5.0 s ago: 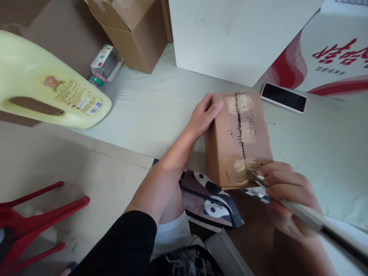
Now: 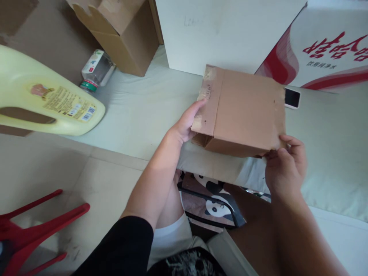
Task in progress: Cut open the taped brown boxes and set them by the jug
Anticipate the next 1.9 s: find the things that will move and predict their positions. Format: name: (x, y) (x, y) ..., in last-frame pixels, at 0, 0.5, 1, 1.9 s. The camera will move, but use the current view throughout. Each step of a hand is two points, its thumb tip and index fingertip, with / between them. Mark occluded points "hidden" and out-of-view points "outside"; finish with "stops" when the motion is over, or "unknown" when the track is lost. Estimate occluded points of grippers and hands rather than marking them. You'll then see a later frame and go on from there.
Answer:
taped brown cardboard box: (241, 112) (242, 113) (240, 112) (251, 117)
left hand: (207, 95)/(214, 105) (205, 98)/(211, 112) (211, 99)/(215, 114) (202, 95)/(210, 102)
right hand: (275, 149)/(281, 140) (273, 148)/(281, 139) (261, 149)/(274, 134) (295, 147)/(291, 149)

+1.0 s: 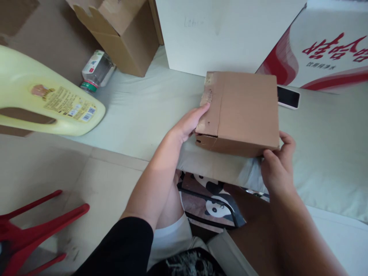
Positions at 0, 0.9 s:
taped brown cardboard box: (240, 113) (251, 117)
left hand: (211, 100)/(216, 114) (202, 96)/(210, 102)
right hand: (261, 150)/(274, 134) (295, 147)/(291, 149)

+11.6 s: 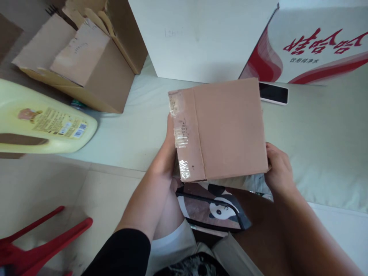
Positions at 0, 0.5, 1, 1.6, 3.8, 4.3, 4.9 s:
taped brown cardboard box: (221, 130) (220, 132) (236, 131) (255, 119) (256, 122) (236, 141) (198, 104)
right hand: (263, 149)/(260, 160) (264, 149)/(257, 158) (292, 142)/(289, 156) (300, 142)/(290, 151) (294, 142)/(284, 142) (298, 142)/(288, 145) (253, 148)/(261, 137)

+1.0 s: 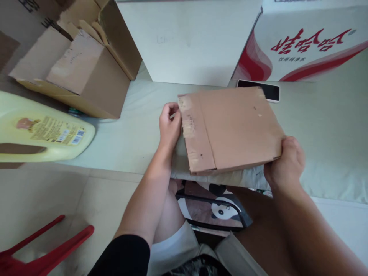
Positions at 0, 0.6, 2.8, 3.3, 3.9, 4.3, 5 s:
taped brown cardboard box: (230, 130) (247, 117) (248, 121) (231, 139) (192, 106) (193, 107) (205, 114)
white utility knife: hidden hidden hidden hidden (263, 145) (260, 144) (278, 144)
left hand: (181, 104)/(179, 110) (212, 129)/(211, 130) (200, 124)/(200, 126) (190, 117)/(182, 122) (165, 106)/(159, 108) (166, 106)/(160, 107) (178, 111)/(173, 107)
right hand: (284, 137)/(283, 151) (292, 137)/(283, 146) (286, 138)/(277, 138) (289, 137)/(280, 141) (249, 146)/(255, 135) (250, 148)/(253, 141) (264, 143)/(267, 144)

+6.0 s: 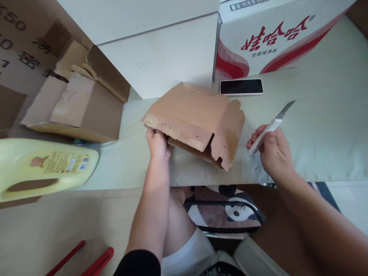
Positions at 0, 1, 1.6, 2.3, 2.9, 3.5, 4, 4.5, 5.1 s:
white utility knife: (255, 136) (245, 135) (243, 136) (241, 137) (241, 137) (240, 139) stops

